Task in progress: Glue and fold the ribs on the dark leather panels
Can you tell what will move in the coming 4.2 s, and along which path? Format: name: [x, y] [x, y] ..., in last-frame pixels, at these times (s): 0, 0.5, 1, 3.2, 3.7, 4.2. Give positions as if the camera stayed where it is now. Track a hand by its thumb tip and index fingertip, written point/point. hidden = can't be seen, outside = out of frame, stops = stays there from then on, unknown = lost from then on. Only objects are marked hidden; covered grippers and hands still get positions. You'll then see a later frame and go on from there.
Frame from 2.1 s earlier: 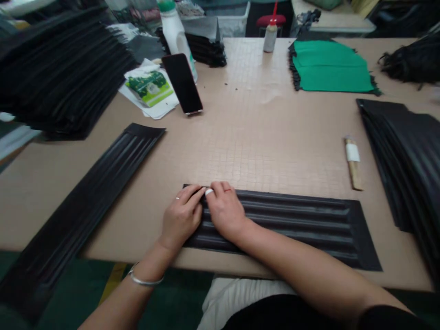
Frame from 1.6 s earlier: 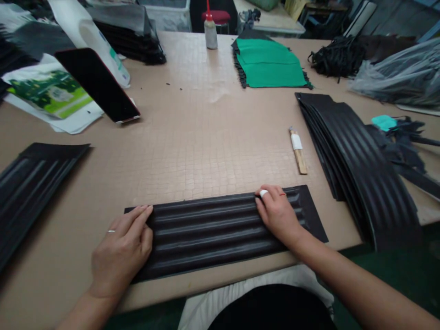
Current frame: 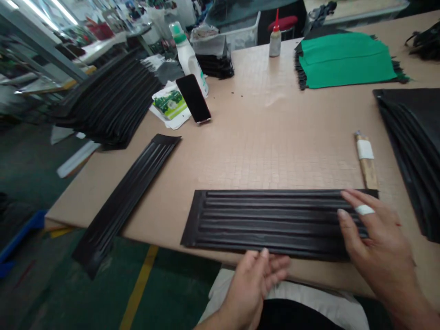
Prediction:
dark ribbed leather panel: [278, 223] [305, 231] [285, 235] [262, 218] [269, 221] [268, 223]
wooden-handled creasing tool with white tape: [366, 161] [366, 161] [366, 161] [230, 179] [261, 187] [297, 197]
left hand: [267, 245]/[268, 257] [246, 220]/[252, 209] [231, 220]/[237, 208] [206, 198]/[207, 185] stops
right hand: [340, 216]/[340, 192] [258, 216]/[253, 211] [311, 204]/[306, 201] [216, 181]/[220, 181] unknown

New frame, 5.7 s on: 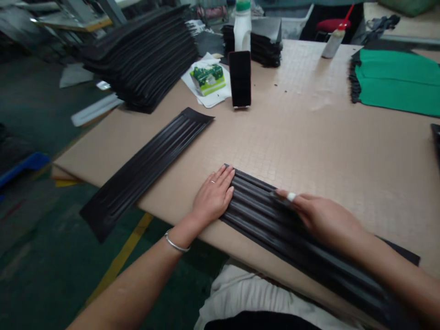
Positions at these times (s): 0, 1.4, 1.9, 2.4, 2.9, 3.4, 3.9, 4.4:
dark ribbed leather panel: [296, 234] [296, 235] [292, 224] [291, 230] [300, 235] [294, 240] [300, 233] [298, 234]
wooden-handled creasing tool with white tape: [292, 203] [325, 229] [261, 201] [397, 283] [314, 231] [246, 192] [285, 218] [337, 252]
left hand: [233, 189]/[236, 172] [231, 180]/[235, 168] [229, 181]/[236, 169] [231, 180]/[235, 167] [225, 189]/[235, 178] stops
right hand: [296, 208]/[280, 195] [349, 245]/[315, 218] [248, 199]/[237, 187] outside/[367, 253] [304, 226]/[283, 209] [244, 192]/[239, 187] unknown

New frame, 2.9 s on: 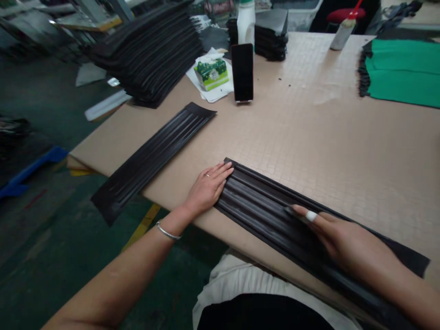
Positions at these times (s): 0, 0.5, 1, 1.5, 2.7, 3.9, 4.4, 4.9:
dark ribbed leather panel: [296, 227] [289, 231] [296, 225] [294, 226] [285, 219] [283, 212] [285, 213] [286, 217]
wooden-handled creasing tool with white tape: [309, 223] [244, 183] [281, 209] [332, 244] hidden [429, 300] [402, 270] [386, 251]
left hand: [225, 180]/[234, 170] [222, 180]/[234, 169] [223, 179]/[233, 168] [223, 180]/[235, 168] [224, 180]/[231, 167] [324, 246]/[341, 240] [323, 243]/[339, 238] [325, 237]/[336, 232]
right hand: [300, 218]/[280, 201] [242, 183]/[238, 179] unknown

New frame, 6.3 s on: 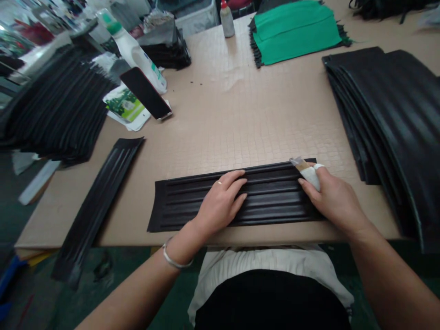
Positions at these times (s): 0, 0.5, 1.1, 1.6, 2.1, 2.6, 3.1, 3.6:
dark ribbed leather panel: [235, 195] [240, 200] [211, 203] [227, 198] [227, 199] [213, 210] [228, 199] [216, 207]
wooden-handled creasing tool with white tape: [311, 175] [278, 187] [186, 200] [220, 205] [261, 210] [204, 217] [210, 212] [215, 207]
left hand: [245, 196]/[249, 183] [168, 223]/[168, 208] [165, 226]/[163, 213] [166, 225]/[168, 209] [163, 226]/[164, 212] stops
right hand: [302, 181]/[308, 171] [278, 194]/[268, 175] [166, 211]/[165, 214] unknown

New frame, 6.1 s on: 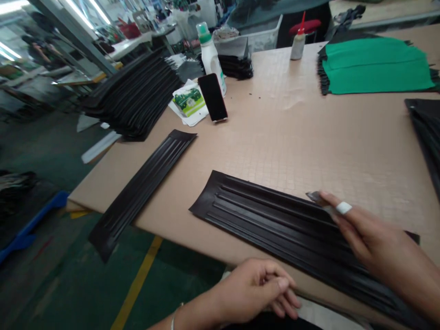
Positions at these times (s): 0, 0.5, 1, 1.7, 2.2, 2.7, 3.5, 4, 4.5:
dark ribbed leather panel: [292, 231] [281, 230] [272, 223] [288, 221] [285, 226] [282, 224] [270, 228] [277, 234] [272, 224]
wooden-handled creasing tool with white tape: [335, 213] [255, 184] [247, 177] [263, 200] [414, 260] outside [396, 225] [357, 223] [322, 221]
left hand: [292, 274]/[294, 287] [225, 194]/[230, 181] [224, 194]/[229, 183] [224, 192]/[227, 182] [225, 192]/[229, 182] [233, 193]/[235, 179] [283, 223]/[289, 204] [261, 218]/[257, 195] [227, 187]/[226, 172]
right hand: [336, 222]/[323, 194] [241, 182]/[232, 175] [243, 176]/[236, 169] [245, 195]/[236, 184] [415, 260]/[351, 221] outside/[434, 237] [393, 226]/[398, 201] unknown

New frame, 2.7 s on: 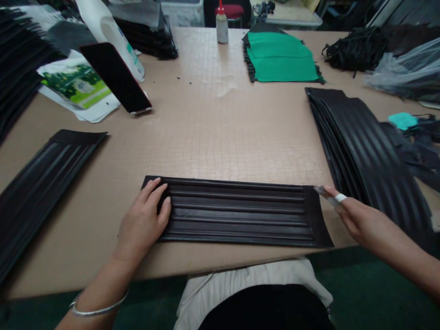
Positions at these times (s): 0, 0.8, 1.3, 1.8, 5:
dark ribbed leather panel: [234, 213] [222, 221] [227, 225] [224, 216] hidden
wooden-handled creasing tool with white tape: [335, 202] [308, 185] [287, 191] [264, 198] [267, 183]
left hand: [174, 199]/[174, 182] [232, 212]/[235, 193] [207, 216]/[201, 193] [166, 194]/[163, 176] unknown
right hand: [338, 209]/[325, 187] [306, 186]/[307, 167] unknown

